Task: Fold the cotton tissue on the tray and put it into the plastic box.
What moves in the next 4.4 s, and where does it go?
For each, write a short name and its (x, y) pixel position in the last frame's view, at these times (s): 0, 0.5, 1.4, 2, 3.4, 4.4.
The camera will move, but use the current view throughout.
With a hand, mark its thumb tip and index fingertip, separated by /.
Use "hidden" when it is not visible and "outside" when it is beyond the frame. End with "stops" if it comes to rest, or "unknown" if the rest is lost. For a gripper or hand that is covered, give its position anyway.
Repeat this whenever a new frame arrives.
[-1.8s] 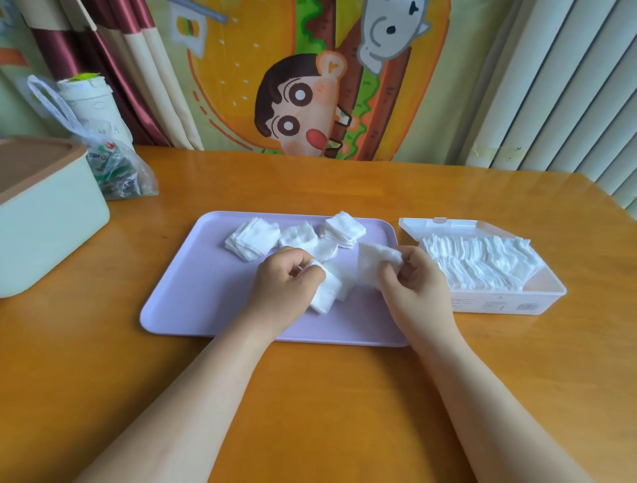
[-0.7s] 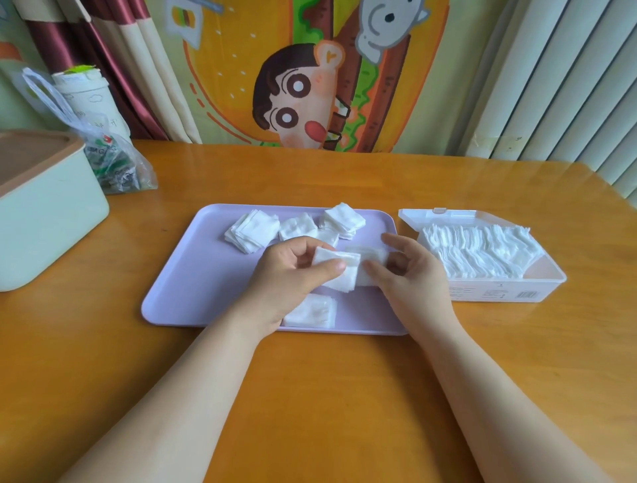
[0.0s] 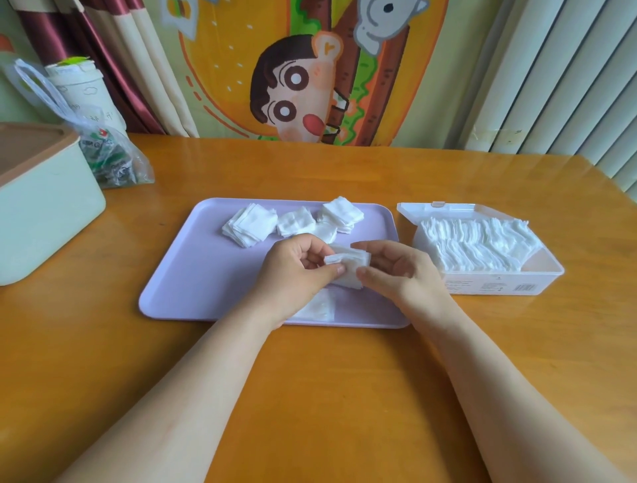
left hand: (341, 270)/(332, 259) (337, 269)/(337, 260) (349, 284)/(342, 234) (342, 275)/(344, 225) (334, 275)/(331, 261) (341, 282)/(334, 268)
right hand: (359, 269)/(354, 252) (355, 269)/(342, 243) (364, 254)/(361, 235) (357, 261)/(356, 238) (359, 270)/(350, 254) (356, 280)/(354, 236)

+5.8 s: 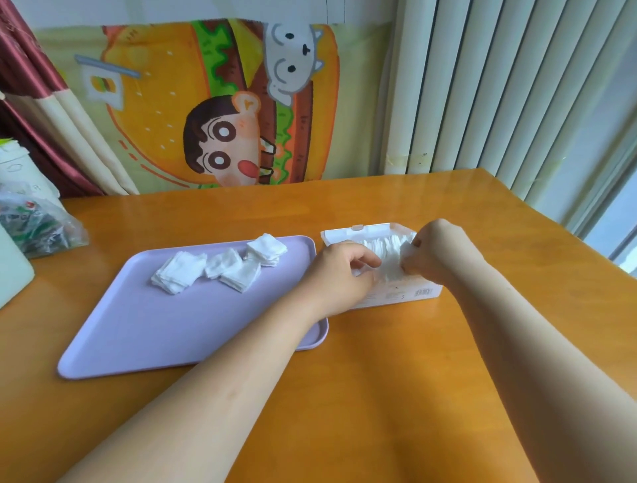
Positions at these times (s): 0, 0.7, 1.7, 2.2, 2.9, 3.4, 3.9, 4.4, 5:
white cotton tissue stack: (267, 249) (267, 249) (261, 295) (254, 300) (265, 297) (269, 307) (295, 281) (293, 281) (278, 304)
left hand: (374, 271)/(379, 261) (365, 278)/(375, 268) (258, 300)/(251, 273) (244, 309)/(244, 294) (258, 305)/(256, 291) (249, 294)/(254, 293) (250, 284)/(234, 301) (243, 303)/(232, 270) (254, 311)/(261, 293)
right hand: (415, 254)/(426, 255) (412, 261)/(406, 254) (285, 289)/(273, 284) (275, 305)/(266, 291) (280, 304)/(262, 273) (270, 308)/(262, 285) (297, 287)/(297, 280) (296, 287)/(295, 280) (280, 300)/(269, 288)

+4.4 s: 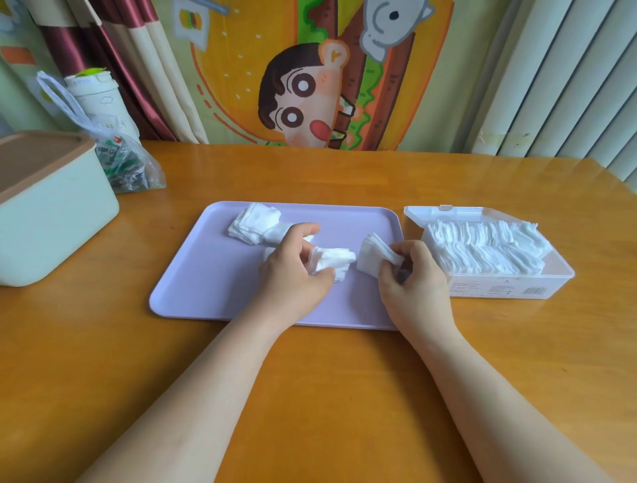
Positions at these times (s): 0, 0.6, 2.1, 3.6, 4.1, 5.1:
white cotton tissue stack: (377, 255) (359, 277) (365, 245) (540, 246) hidden hidden
left hand: (330, 270)/(322, 233) (342, 280)/(354, 263) (359, 256)/(363, 249) (485, 254)/(499, 235) (449, 242)/(467, 238) (332, 253)/(331, 243)
right hand: (388, 263)/(390, 255) (371, 273)/(360, 258) (374, 261)/(367, 237) (555, 250)/(558, 248) (495, 207)/(507, 221) (335, 251)/(333, 244)

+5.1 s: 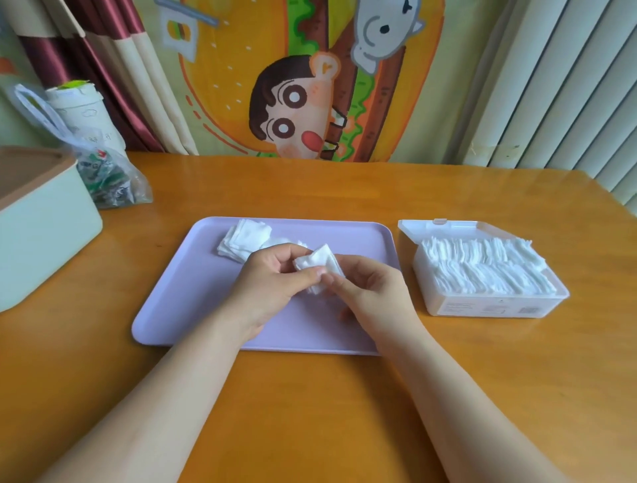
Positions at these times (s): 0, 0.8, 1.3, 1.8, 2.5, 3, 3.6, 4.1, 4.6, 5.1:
white cotton tissue stack: (282, 243) (305, 287) (317, 282) (320, 283) (323, 278) (323, 282) (330, 283) (322, 284) (329, 279) (321, 284)
left hand: (324, 275)/(323, 264) (307, 291)/(294, 257) (309, 289)/(309, 275) (305, 281)/(303, 272) (302, 278)/(298, 272) (307, 285)/(304, 276) (309, 283)/(303, 278) (310, 281)/(308, 268) (312, 285)/(302, 279) (307, 285)/(305, 273)
right hand: (328, 273)/(325, 265) (361, 266)/(354, 256) (351, 267)/(349, 257) (341, 285)/(334, 256) (349, 277)/(341, 261) (344, 279)/(340, 258) (358, 271)/(353, 253) (342, 275)/(333, 259) (356, 266)/(349, 256) (345, 270)/(334, 262)

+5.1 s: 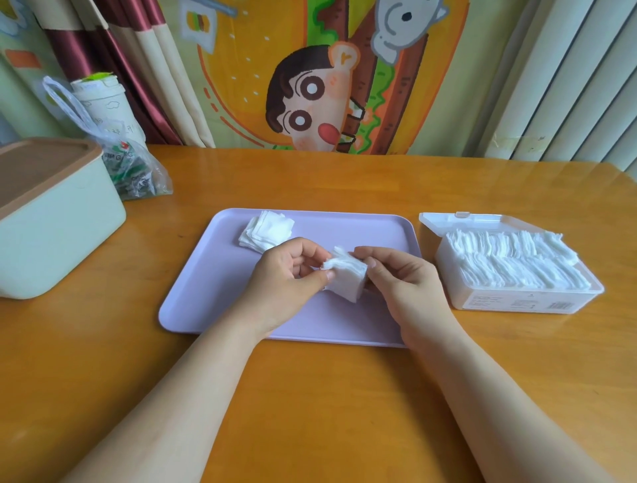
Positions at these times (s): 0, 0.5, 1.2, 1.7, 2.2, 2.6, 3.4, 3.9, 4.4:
white cotton tissue stack: (344, 275) (347, 273) (351, 265) (365, 264) (366, 263) (373, 257) (346, 270) stops
white cotton tissue stack: (266, 230) (266, 230) (284, 238) (310, 265) (309, 263) (316, 255) (340, 275) (340, 270) (344, 269)
left hand: (331, 276)/(329, 264) (338, 286)/(342, 270) (294, 257)/(290, 246) (312, 276)/(308, 251) (306, 261)/(306, 254) (312, 252)/(317, 240) (338, 276)/(330, 242) (336, 267)/(323, 267) (331, 266)/(324, 265)
right hand: (369, 262)/(358, 253) (368, 281)/(345, 250) (361, 269)/(364, 241) (368, 267)/(372, 253) (373, 262)/(374, 254) (379, 257)/(380, 247) (355, 273)/(355, 259) (348, 274)/(355, 243) (364, 266)/(356, 245)

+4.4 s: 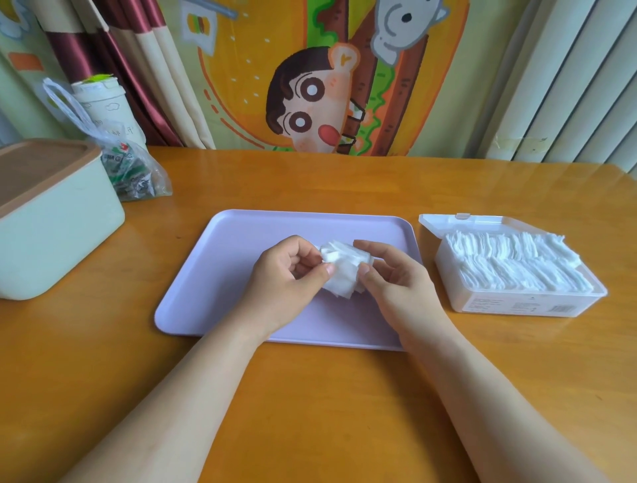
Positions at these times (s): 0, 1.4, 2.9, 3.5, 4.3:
white cotton tissue stack: (344, 268) (348, 276) (425, 248) (624, 228) (636, 251)
white cotton tissue stack: (340, 271) (346, 281) (441, 252) outside outside
left hand: (329, 267)/(321, 266) (346, 295)/(332, 269) (444, 273)/(445, 203) (565, 271)/(554, 237) (585, 291)/(576, 295)
right hand: (362, 267)/(354, 246) (372, 298)/(356, 241) (431, 255)/(439, 262) (613, 229)/(606, 238) (631, 257)/(633, 269)

